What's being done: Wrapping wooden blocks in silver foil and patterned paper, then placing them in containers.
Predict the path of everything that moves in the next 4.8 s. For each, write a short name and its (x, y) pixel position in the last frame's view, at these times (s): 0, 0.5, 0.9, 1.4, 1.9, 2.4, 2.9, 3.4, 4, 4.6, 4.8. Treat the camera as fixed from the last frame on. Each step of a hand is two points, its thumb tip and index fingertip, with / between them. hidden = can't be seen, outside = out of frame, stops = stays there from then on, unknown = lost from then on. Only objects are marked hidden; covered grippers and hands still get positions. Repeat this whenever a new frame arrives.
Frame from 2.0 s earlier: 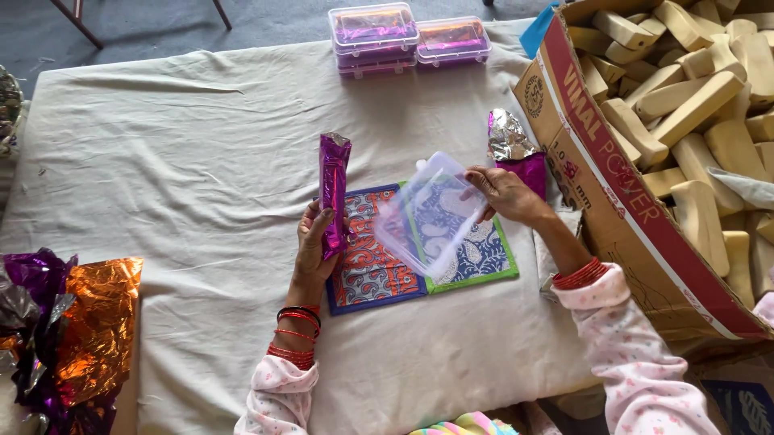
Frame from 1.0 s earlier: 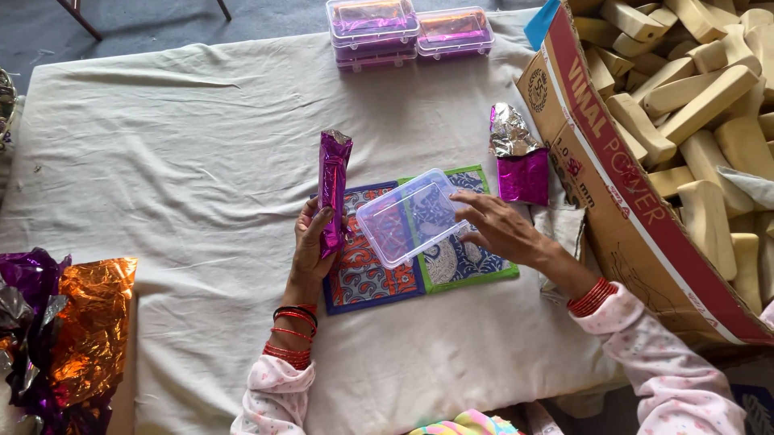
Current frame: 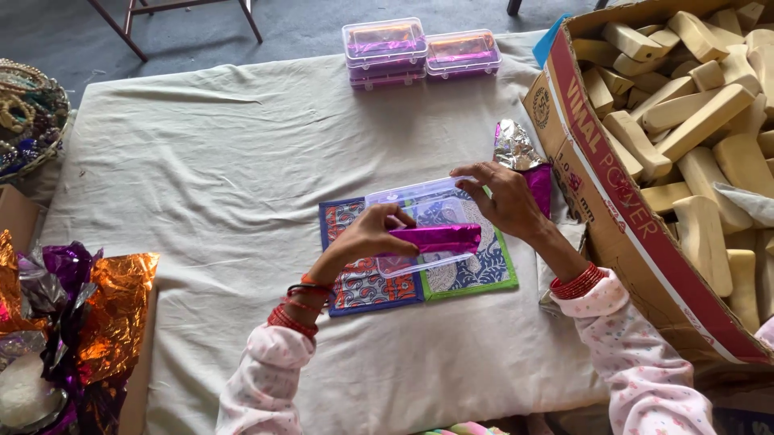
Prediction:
clear plastic hinged box: (423, 227) (416, 220) (417, 219) (418, 218) (417, 215) (416, 210) (411, 216) (413, 211) stops
purple foil-wrapped block: (435, 239) (423, 217) (426, 213) (422, 218) (418, 213) (415, 215) (409, 210) (414, 207) (414, 206) (412, 202) (413, 198)
left hand: (415, 251)/(414, 223) (413, 234)/(410, 209) (405, 221)/(414, 204) (411, 232)/(410, 208) (406, 228)/(407, 200) (407, 230)/(408, 190) (392, 237)/(379, 192) (391, 212)/(396, 193) (396, 204)/(395, 192) (409, 220)/(395, 198) (384, 225)/(380, 215)
right hand: (459, 186)/(455, 172) (460, 192)/(456, 179) (459, 204)/(453, 192) (454, 222)/(451, 206) (431, 221)/(418, 191) (422, 236)/(418, 199) (419, 230)/(424, 200) (419, 224)/(416, 193) (424, 220)/(415, 191) (423, 218)/(429, 191) (448, 216)/(439, 204)

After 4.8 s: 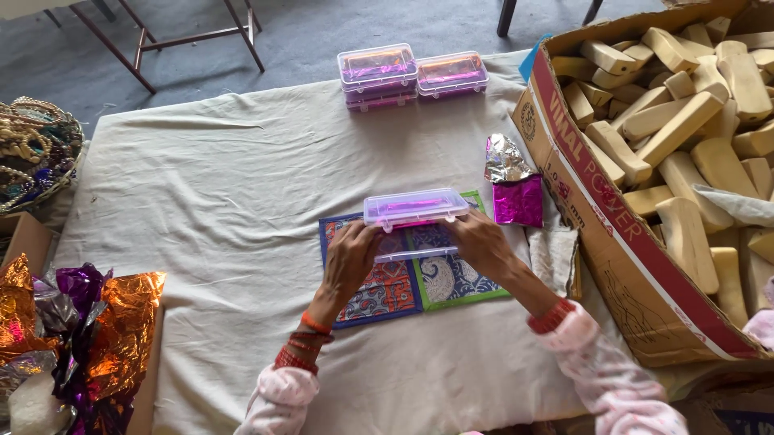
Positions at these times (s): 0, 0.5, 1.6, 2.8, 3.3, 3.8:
clear plastic hinged box: (415, 222) (409, 226) (463, 56) (443, 54) stops
purple foil-wrapped block: (412, 211) (409, 214) (463, 50) (442, 50) stops
large pale grey rag: (738, 208) (738, 208) (738, 208) (738, 208) (738, 208) outside
left hand: (384, 239)/(381, 229) (356, 225)/(353, 208) (354, 218)/(364, 214) (357, 217)/(370, 220) (368, 220)/(377, 226) (367, 221)/(375, 226)
right hand: (447, 228)/(438, 217) (440, 264)/(430, 232) (500, 64)/(491, 47) (448, 18)/outside (753, 227)/(759, 148) outside

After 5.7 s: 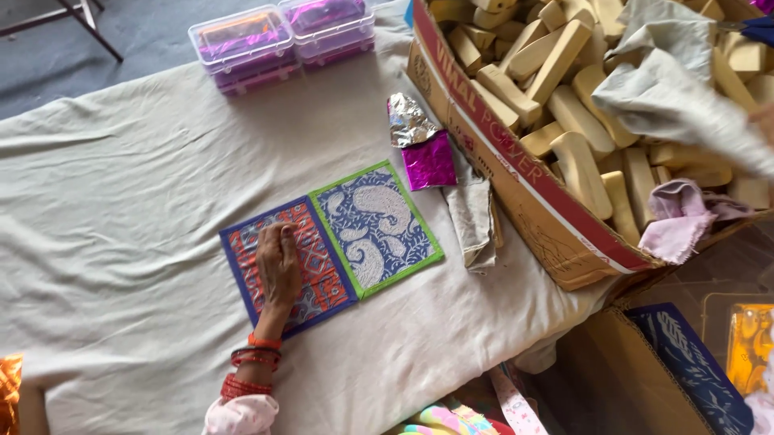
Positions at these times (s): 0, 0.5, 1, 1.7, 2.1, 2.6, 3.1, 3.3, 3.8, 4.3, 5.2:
folded beige sanding cloth: (472, 220) (472, 220) (472, 220) (453, 234) (380, 269) (373, 248) (342, 262) (346, 268) (309, 234) (284, 237) (356, 266)
wooden block: hidden (376, 252) (347, 251) stops
wooden block: hidden (397, 244) (368, 238) stops
wooden block: hidden hidden hidden (459, 257) (459, 257) (459, 257) (456, 231) (455, 227) (281, 295) (274, 300) (351, 239)
left hand: (284, 227)/(294, 228) (294, 227)/(307, 221) (315, 228)/(326, 220) (388, 262)/(390, 234) (342, 254)/(387, 241) (335, 250)/(369, 233) (307, 251)/(341, 230) (281, 252)/(350, 224) (278, 250)/(324, 233) (265, 251)/(297, 233) (338, 261)/(358, 238)

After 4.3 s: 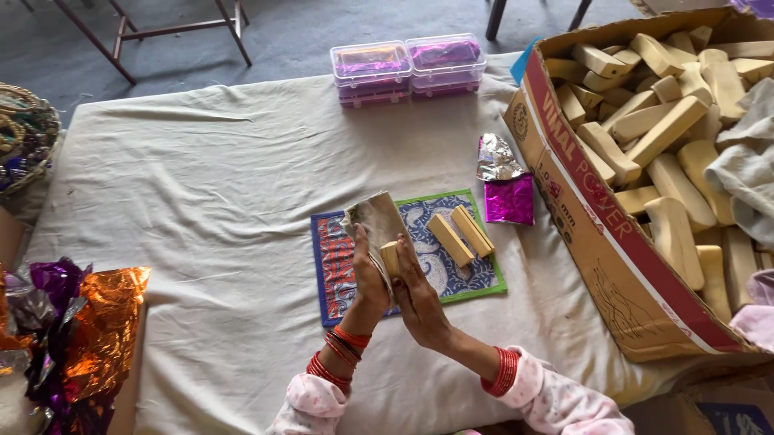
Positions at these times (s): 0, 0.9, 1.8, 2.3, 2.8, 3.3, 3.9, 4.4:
folded beige sanding cloth: (376, 230) (430, 275) (398, 246) (380, 243) (380, 233) (413, 253) (391, 239) (426, 264)
wooden block: (393, 260) (458, 231) (422, 255) (408, 267) (403, 260) (432, 244) (421, 254) (451, 237)
left hand: (363, 234)/(393, 226) (420, 262)/(439, 248) (380, 246)/(403, 233) (370, 249)/(402, 239) (370, 241)/(393, 225) (408, 252)/(422, 231) (391, 246)/(408, 233) (427, 268)/(432, 246)
right hand: (403, 271)/(408, 233) (447, 247)/(462, 217) (427, 277)/(430, 246) (416, 294)/(407, 264) (412, 285)/(410, 250) (440, 267)/(448, 232) (427, 278)/(430, 243) (449, 260)/(457, 230)

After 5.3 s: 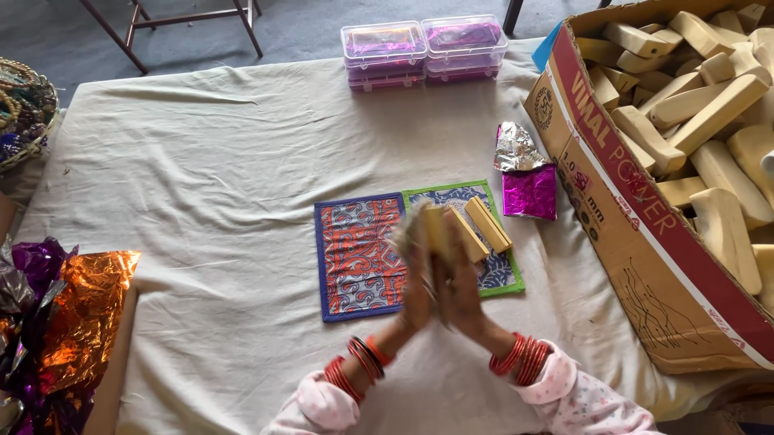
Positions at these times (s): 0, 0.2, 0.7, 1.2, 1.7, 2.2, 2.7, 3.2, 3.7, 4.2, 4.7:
folded beige sanding cloth: (414, 244) (441, 258) (432, 255) (446, 261) (446, 262) (410, 243) (396, 236) (384, 220) (420, 233) (429, 241) (436, 241)
wooden block: (435, 231) (469, 213) (450, 221) (469, 216) (469, 212) (435, 228) (416, 234) (404, 253) (439, 228) (454, 215) (469, 210)
left hand: (399, 255)/(422, 232) (443, 268)/(448, 241) (432, 260)/(439, 232) (443, 268)/(451, 244) (435, 257)/(446, 236) (401, 240)/(407, 214) (386, 232)/(414, 219) (369, 216)/(399, 203) (415, 228)/(435, 211) (439, 244)/(436, 219) (436, 242)/(442, 221)
right hand: (437, 258)/(451, 217) (458, 237)/(479, 201) (456, 259)/(466, 215) (470, 243)/(484, 207) (467, 238)/(479, 203) (440, 255)/(448, 219) (426, 260)/(431, 224) (411, 279)/(414, 239) (447, 252)/(452, 212) (446, 245)/(452, 208) (463, 239)/(480, 198)

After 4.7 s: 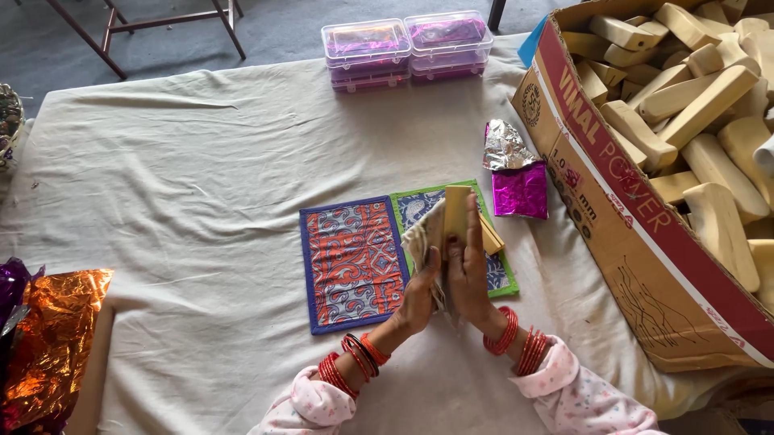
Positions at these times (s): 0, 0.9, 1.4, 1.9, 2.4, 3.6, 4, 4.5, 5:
folded beige sanding cloth: (424, 245) (402, 236) (416, 243) (422, 251) (418, 245) (379, 223) (379, 223) (401, 240) (415, 248)
wooden block: (456, 213) (422, 224) (441, 211) (446, 211) (440, 214) (405, 236) (401, 235) (423, 222) (441, 213)
left hand: (424, 247)/(430, 224) (393, 231)/(425, 219) (415, 249)/(429, 230) (416, 255)/(430, 239) (408, 241)/(436, 231) (375, 232)/(400, 216) (370, 226)/(406, 214) (399, 240)/(423, 226) (409, 254)/(425, 236)
right hand: (451, 242)/(467, 200) (429, 251)/(437, 212) (440, 242)/(452, 202) (446, 244)/(456, 203) (443, 247)/(449, 207) (419, 269)/(425, 226) (415, 269)/(411, 231) (435, 253)/(429, 218) (441, 250)/(451, 205)

